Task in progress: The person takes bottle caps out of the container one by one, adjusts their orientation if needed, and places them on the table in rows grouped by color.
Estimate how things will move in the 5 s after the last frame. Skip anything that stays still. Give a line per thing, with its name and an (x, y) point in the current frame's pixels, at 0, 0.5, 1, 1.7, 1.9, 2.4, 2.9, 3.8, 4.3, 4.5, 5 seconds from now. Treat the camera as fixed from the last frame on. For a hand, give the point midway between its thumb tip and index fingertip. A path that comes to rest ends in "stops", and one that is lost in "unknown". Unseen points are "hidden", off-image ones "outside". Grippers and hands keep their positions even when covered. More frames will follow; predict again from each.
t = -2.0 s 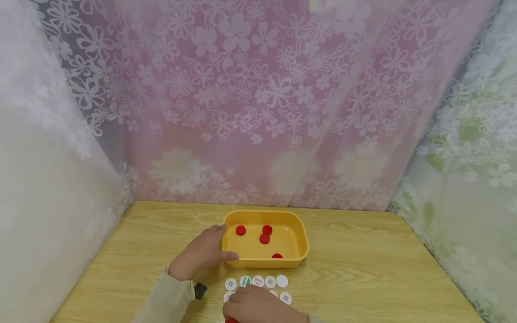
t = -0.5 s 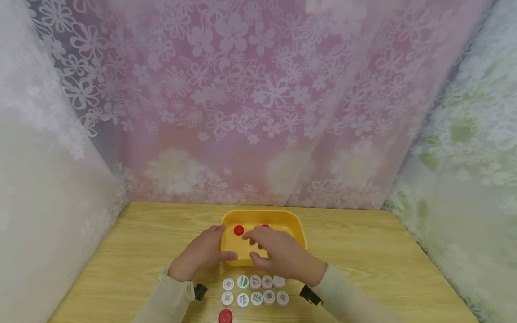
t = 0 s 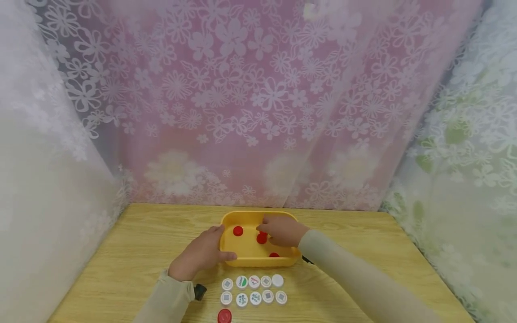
red bottle cap: (262, 239) (263, 241) (264, 244) (263, 225) (250, 256) outside (240, 319) (241, 319) (244, 316) stops
red bottle cap: (263, 232) (263, 232) (263, 232) (263, 232) (263, 232) (263, 232) (263, 232) (263, 232) (263, 232) (263, 232) (279, 231)
right hand: (269, 236) (270, 241) (272, 243) (268, 231) (257, 259) outside outside outside (278, 231) (284, 228) (288, 230)

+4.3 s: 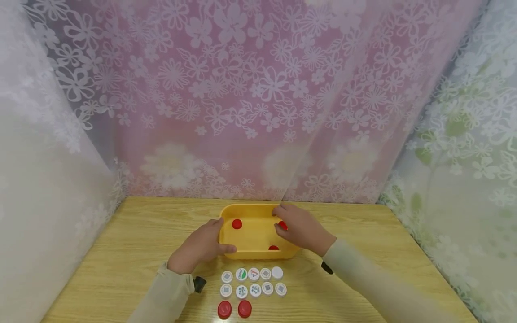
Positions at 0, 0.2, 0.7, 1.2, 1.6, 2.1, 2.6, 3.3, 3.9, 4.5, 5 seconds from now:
red bottle cap: (283, 225) (283, 225) (281, 227) (280, 225) (280, 226) (279, 226) (265, 218) (263, 313) (259, 310) stops
right hand: (278, 224) (284, 221) (288, 223) (288, 225) (288, 225) (288, 226) (265, 222) (266, 316) (267, 316) (268, 285) (258, 210)

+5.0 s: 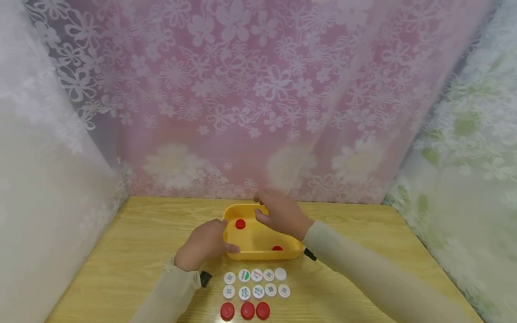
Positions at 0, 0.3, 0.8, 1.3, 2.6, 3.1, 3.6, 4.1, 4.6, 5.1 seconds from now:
red bottle cap: (240, 224) (240, 224) (241, 229) (241, 236) (249, 255) (279, 317) (274, 307) stops
right hand: (261, 211) (252, 223) (249, 231) (249, 236) (255, 260) (284, 319) (285, 320) (282, 287) (279, 224) (280, 240)

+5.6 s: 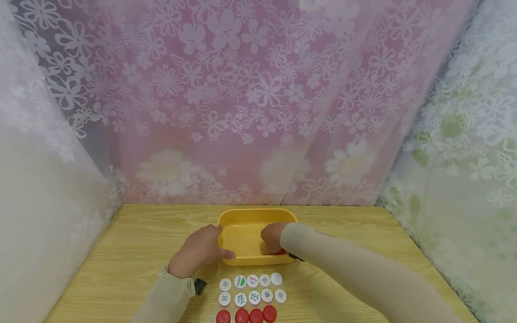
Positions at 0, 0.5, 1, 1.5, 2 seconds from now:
red bottle cap: (279, 252) (280, 263) (281, 277) (282, 294) hidden
right hand: (277, 247) (274, 249) (268, 241) (283, 292) unknown

